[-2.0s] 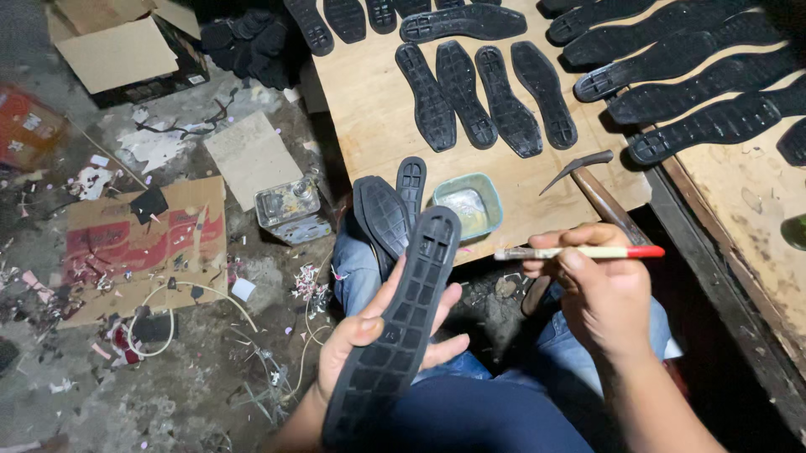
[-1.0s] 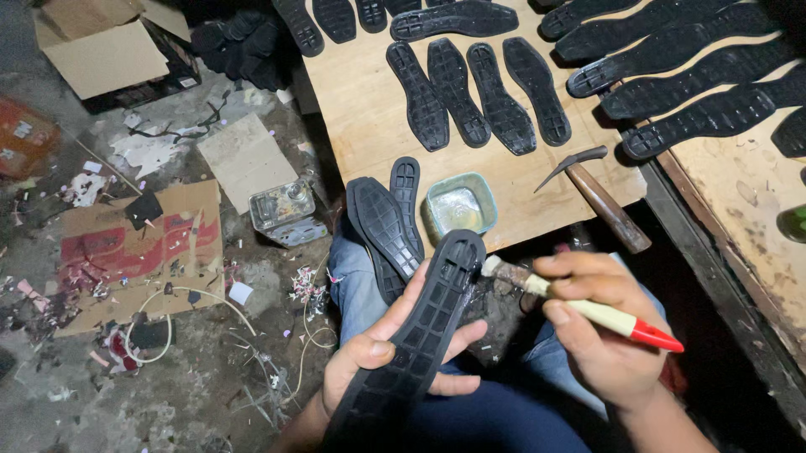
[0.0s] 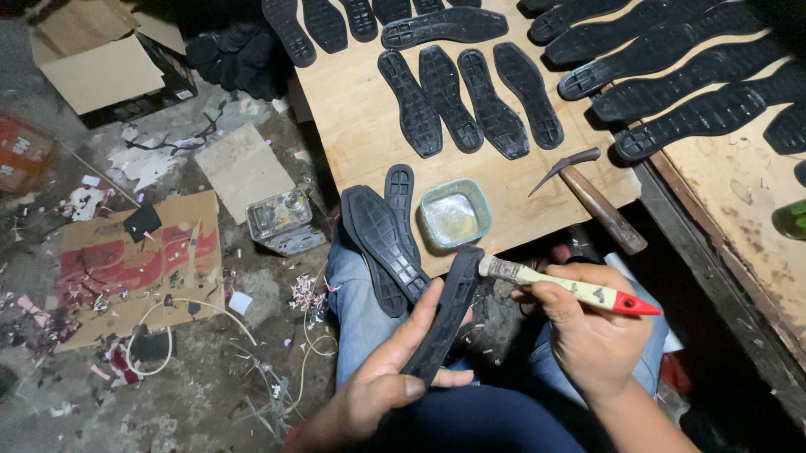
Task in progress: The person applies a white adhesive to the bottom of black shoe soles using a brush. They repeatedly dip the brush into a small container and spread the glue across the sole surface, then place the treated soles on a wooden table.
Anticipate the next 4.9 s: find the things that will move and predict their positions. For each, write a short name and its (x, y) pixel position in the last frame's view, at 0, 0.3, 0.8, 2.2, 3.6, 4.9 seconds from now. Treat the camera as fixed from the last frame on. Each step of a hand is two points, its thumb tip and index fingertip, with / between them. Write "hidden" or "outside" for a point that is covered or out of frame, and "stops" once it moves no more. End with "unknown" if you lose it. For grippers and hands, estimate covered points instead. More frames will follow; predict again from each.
black rubber shoe sole: (436, 333) (445, 335) (433, 346) (371, 332) (426, 323) (415, 338)
brush with red-tipped cream handle: (569, 288) (560, 294) (534, 333) (465, 219) (511, 276) (545, 248)
left hand: (419, 388)/(443, 286) (427, 392)/(453, 298) (406, 375)/(441, 290) (344, 326)/(380, 276) (403, 337)/(423, 260) (386, 343)/(433, 279)
right hand: (546, 288)/(555, 274) (537, 302)/(548, 281) (502, 335)/(519, 314) (463, 226)/(462, 213) (500, 282)/(501, 266) (527, 255)/(532, 235)

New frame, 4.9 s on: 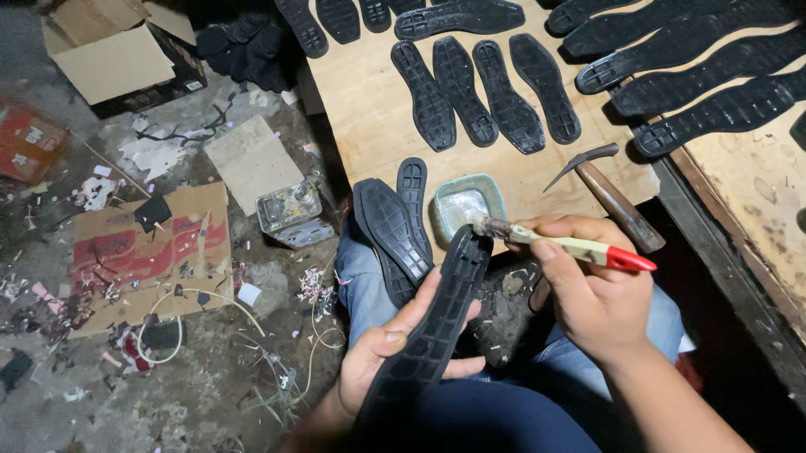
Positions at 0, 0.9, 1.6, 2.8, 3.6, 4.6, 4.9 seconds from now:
black rubber shoe sole: (428, 333) (434, 302) (389, 308) (410, 299) (421, 306) (421, 270) (427, 251)
brush with red-tipped cream handle: (563, 245) (501, 304) (482, 201) (558, 285) (555, 295) (514, 379) (508, 367)
left hand: (400, 339)/(447, 274) (367, 271)/(437, 239) (322, 283)/(390, 245) (320, 285)/(428, 242) (327, 289)/(440, 252) (328, 260)/(427, 215) (336, 237)/(428, 189)
right hand: (544, 253)/(549, 232) (475, 309)/(479, 293) (463, 205)/(460, 185) (545, 298)/(535, 280) (530, 299)/(525, 278) (486, 376)/(487, 355) (491, 370)/(485, 344)

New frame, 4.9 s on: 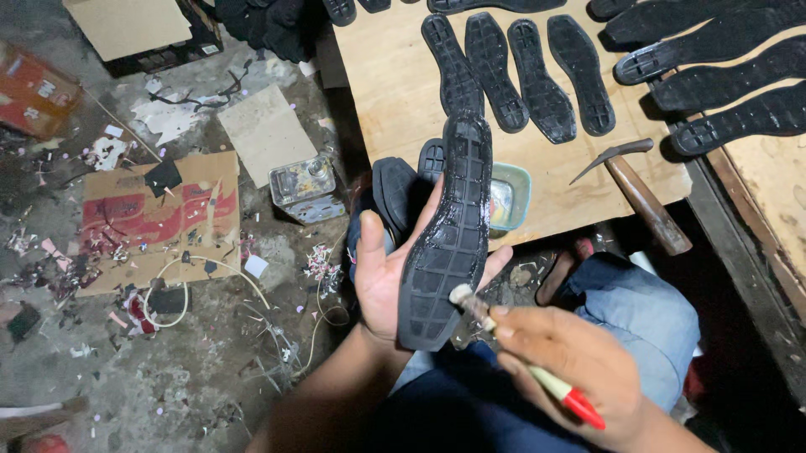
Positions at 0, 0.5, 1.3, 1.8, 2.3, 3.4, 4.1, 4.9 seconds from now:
black rubber shoe sole: (452, 235) (449, 219) (413, 243) (418, 226) (445, 213) (468, 209) (503, 248) (494, 234)
brush with red-tipped cream handle: (528, 360) (535, 376) (515, 202) (543, 229) (561, 330) (534, 360) (556, 308) (526, 365)
left hand: (360, 213)/(458, 172) (360, 201)/(443, 156) (340, 229)/(412, 186) (338, 221)/(408, 172) (363, 203)/(437, 148) (387, 196)/(449, 146) (424, 211)/(510, 193) (404, 200)/(498, 172)
right hand: (509, 361)/(506, 335) (507, 377)/(502, 355) (499, 203)/(509, 197) (553, 228)/(542, 228) (544, 340)/(539, 323) (519, 369)/(516, 344) (539, 319)/(545, 290) (508, 376)/(501, 352)

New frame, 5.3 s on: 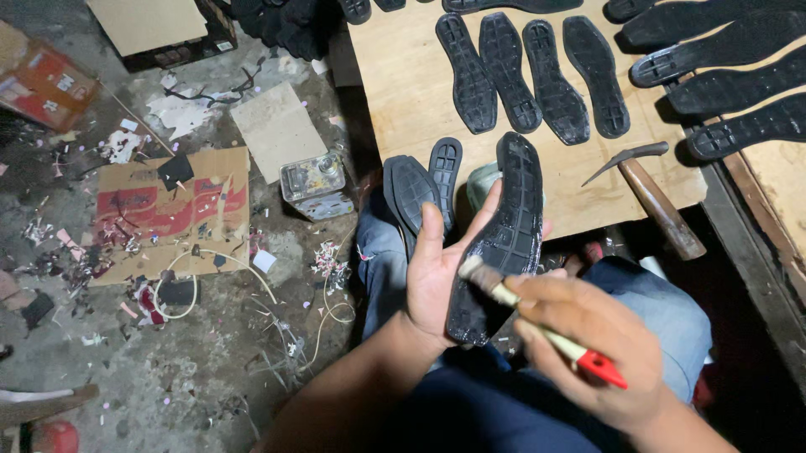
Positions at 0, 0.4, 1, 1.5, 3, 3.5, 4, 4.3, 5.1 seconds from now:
black rubber shoe sole: (506, 242) (490, 222) (491, 222) (488, 260) (446, 294) (446, 314) (445, 326) (440, 323) (433, 313)
brush with red-tipped cream handle: (544, 323) (543, 373) (553, 315) (607, 249) (611, 306) (583, 266) (561, 275) (603, 258) (591, 265)
left hand: (422, 203)/(512, 186) (403, 193)/(492, 160) (400, 199)/(486, 162) (401, 230)/(500, 206) (384, 232)/(482, 212) (415, 263)/(489, 241) (423, 277)/(485, 260) (411, 278)/(479, 257) (400, 268)/(473, 241)
right hand: (520, 330)/(527, 306) (512, 376)/(514, 353) (531, 316)/(541, 297) (583, 254)/(593, 232) (571, 307)/(575, 281) (541, 274)/(548, 258) (529, 274)/(540, 256) (566, 260)/(576, 243) (566, 271)/(571, 253)

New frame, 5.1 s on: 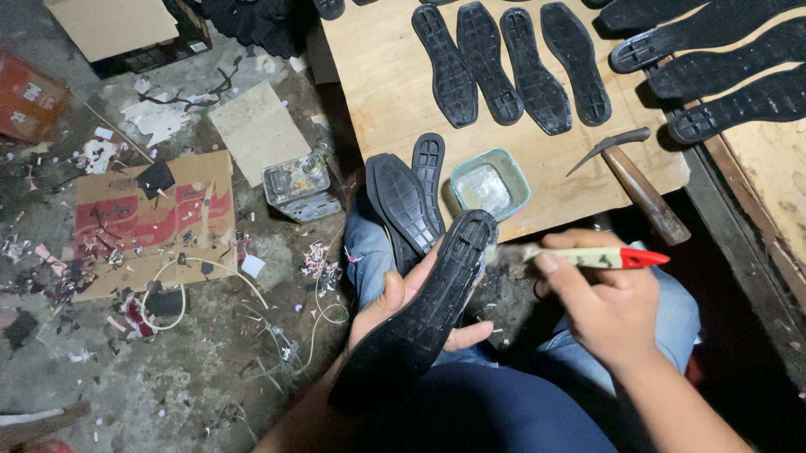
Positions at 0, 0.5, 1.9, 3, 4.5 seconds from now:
black rubber shoe sole: (422, 315) (418, 309) (424, 321) (445, 322) (463, 242)
brush with red-tipped cream handle: (578, 257) (588, 210) (583, 275) (601, 259) (582, 277)
left hand: (385, 271)/(459, 239) (373, 262)/(450, 235) (388, 301)/(449, 261) (416, 334)/(464, 277) (380, 202)/(481, 177)
right hand: (554, 264)/(558, 246) (557, 214)/(563, 201) (565, 284)/(563, 264) (573, 266)/(589, 249) (551, 282)/(561, 261)

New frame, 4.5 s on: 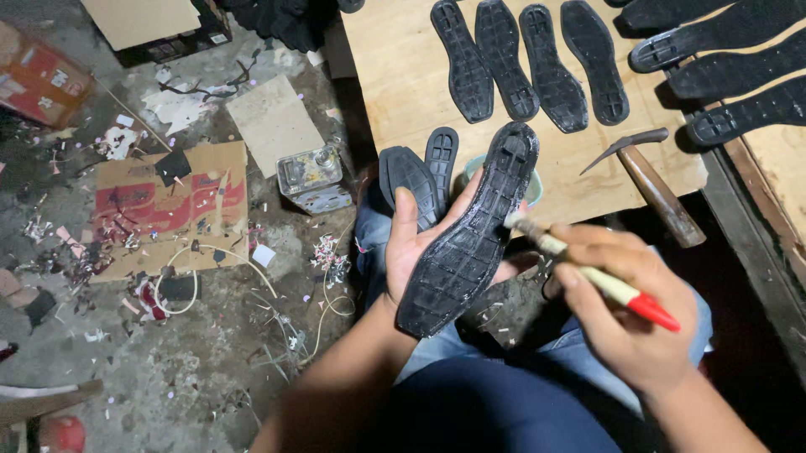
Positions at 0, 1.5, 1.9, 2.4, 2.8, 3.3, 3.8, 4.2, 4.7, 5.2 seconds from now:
black rubber shoe sole: (474, 234) (483, 238) (417, 204) (390, 107) (407, 104) (410, 87) (413, 74) (422, 55) stops
brush with red-tipped cream handle: (592, 272) (535, 307) (634, 279) (643, 292) (638, 290) (628, 283) (629, 285) (627, 285) (623, 256) (502, 185)
left hand: (393, 192)/(494, 171) (412, 193)/(497, 170) (354, 193)/(414, 160) (359, 97)/(383, 84) (386, 36)/(414, 86) (450, 93)/(400, 75) (376, 17)/(379, 58) (380, 10)/(384, 34) (454, 192)/(436, 130) (488, 234)/(454, 175)
right hand: (560, 276)/(571, 256) (514, 306)/(517, 287) (637, 268)/(621, 259) (653, 267)/(625, 262) (645, 266)/(615, 261) (634, 257)/(604, 252) (637, 260)/(606, 255) (636, 263)/(605, 257) (627, 254)/(616, 239) (498, 195)/(494, 178)

